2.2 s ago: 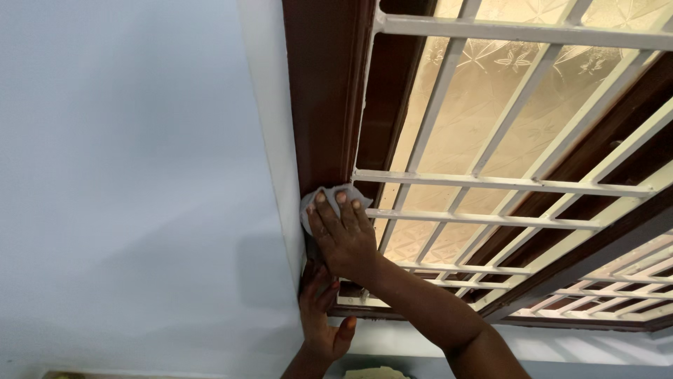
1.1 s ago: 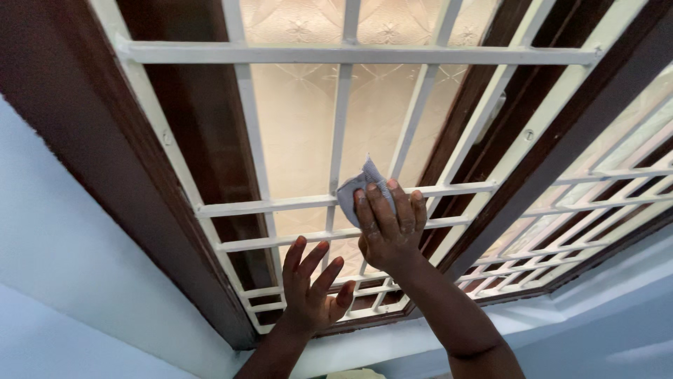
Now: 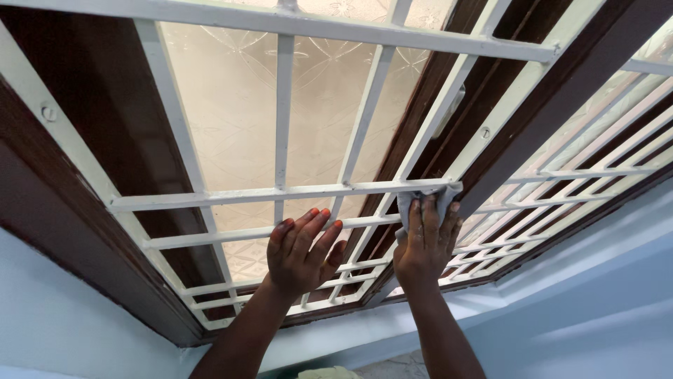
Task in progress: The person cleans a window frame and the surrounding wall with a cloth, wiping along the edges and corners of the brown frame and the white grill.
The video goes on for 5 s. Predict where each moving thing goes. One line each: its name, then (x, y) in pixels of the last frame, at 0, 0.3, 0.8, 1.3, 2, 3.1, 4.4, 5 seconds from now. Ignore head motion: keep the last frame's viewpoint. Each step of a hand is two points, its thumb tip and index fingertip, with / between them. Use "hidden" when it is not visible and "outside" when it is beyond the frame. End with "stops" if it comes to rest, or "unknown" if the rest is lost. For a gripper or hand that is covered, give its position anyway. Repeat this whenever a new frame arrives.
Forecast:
grey cleaning cloth: (427, 202) (402, 213) (390, 209) (361, 230) (344, 209) (246, 228) (367, 220) (403, 269)
left hand: (340, 240)/(338, 220) (340, 241)/(338, 221) (337, 243)/(339, 227) (322, 255)/(323, 238) (224, 264)/(206, 245) (220, 278)/(204, 258) (294, 274)/(289, 257) (366, 299)/(359, 271)
right hand: (411, 226)/(417, 203) (397, 241)/(398, 214) (380, 225)/(378, 201) (341, 252)/(340, 227) (331, 228)/(324, 205) (239, 251)/(225, 241) (347, 239)/(348, 237) (416, 271)/(430, 253)

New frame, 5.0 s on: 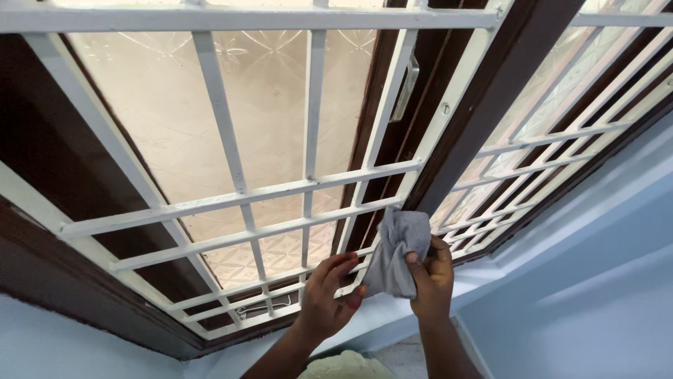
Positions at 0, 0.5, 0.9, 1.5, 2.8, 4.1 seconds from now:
grey cleaning cloth: (399, 253) (384, 272) (372, 282) (453, 259) (338, 253) (300, 237)
left hand: (365, 287)/(356, 260) (374, 278)/(372, 263) (368, 277)/(356, 264) (345, 271)/(323, 246) (315, 280)/(310, 267) (290, 286)/(284, 276)
right hand: (411, 253)/(423, 233) (405, 268)/(406, 254) (374, 294)/(382, 260) (435, 276)/(454, 257) (337, 279)/(332, 263) (307, 246)/(296, 237)

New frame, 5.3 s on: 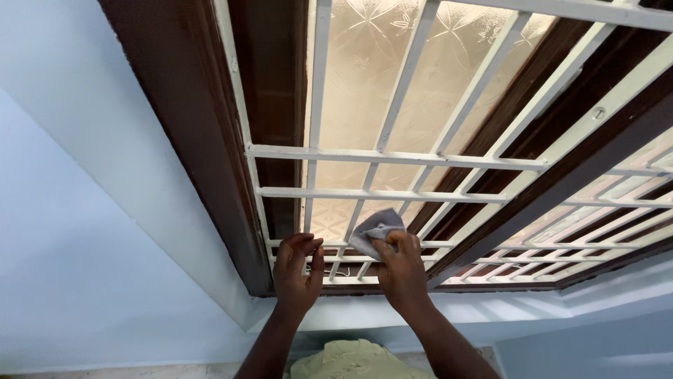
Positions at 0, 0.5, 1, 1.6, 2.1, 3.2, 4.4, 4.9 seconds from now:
grey cleaning cloth: (376, 231) (353, 227) (324, 235) (307, 236) (275, 227) (353, 252) (436, 288) (426, 305)
left hand: (321, 249)/(320, 241) (299, 247)/(297, 239) (283, 250)/(281, 242) (271, 255)/(268, 246) (270, 270)/(253, 245) (346, 270)/(340, 261) (436, 304)/(417, 268) (421, 290)/(416, 279)
right hand: (382, 260)/(372, 236) (350, 244)/(339, 225) (336, 264)/(316, 240) (308, 262)/(300, 244) (293, 251)/(273, 230) (345, 277)/(348, 268) (443, 300)/(440, 279) (438, 304)/(431, 288)

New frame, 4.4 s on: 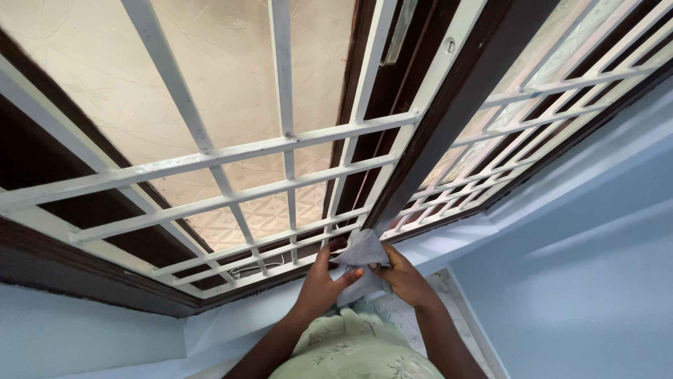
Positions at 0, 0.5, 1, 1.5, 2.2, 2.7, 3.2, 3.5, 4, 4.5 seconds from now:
grey cleaning cloth: (363, 255) (359, 273) (373, 266) (364, 228) (351, 228) (323, 232) (334, 240) (324, 255) (282, 243) (299, 254)
left hand: (363, 273)/(341, 241) (348, 263)/(345, 251) (322, 254)/(322, 243) (310, 255)/(312, 249) (310, 258)/(311, 251) (291, 262)/(293, 256) (291, 264)/(294, 260) (283, 262)/(286, 256) (260, 268)/(262, 263) (249, 271)/(250, 264)
right hand: (372, 264)/(367, 244) (370, 269)/(363, 254) (395, 254)/(383, 250) (363, 246)/(362, 229) (341, 249)/(342, 227) (325, 234)/(330, 219) (336, 247)/(340, 238) (323, 262)/(326, 249) (277, 240)/(292, 241) (292, 268)/(305, 257)

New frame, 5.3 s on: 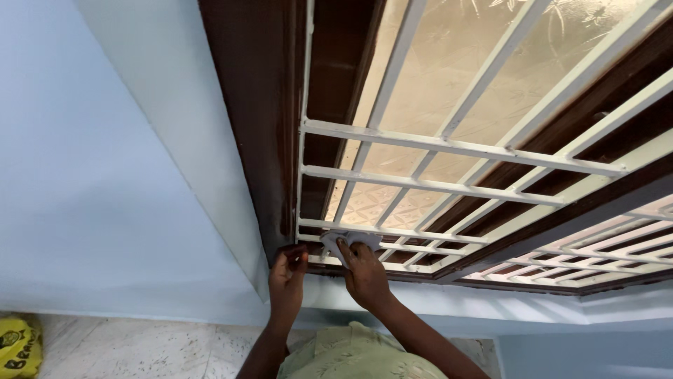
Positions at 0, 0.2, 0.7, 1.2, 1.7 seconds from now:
grey cleaning cloth: (348, 242) (334, 239) (292, 240) (300, 246) (315, 247)
left hand: (306, 257)/(306, 249) (302, 257)/(298, 248) (293, 263)/(280, 243) (297, 269)/(291, 251) (320, 267)/(315, 248)
right hand: (347, 267)/(340, 239) (330, 260)/(324, 234) (293, 255)/(292, 233) (293, 264)/(290, 254) (305, 274)/(303, 257)

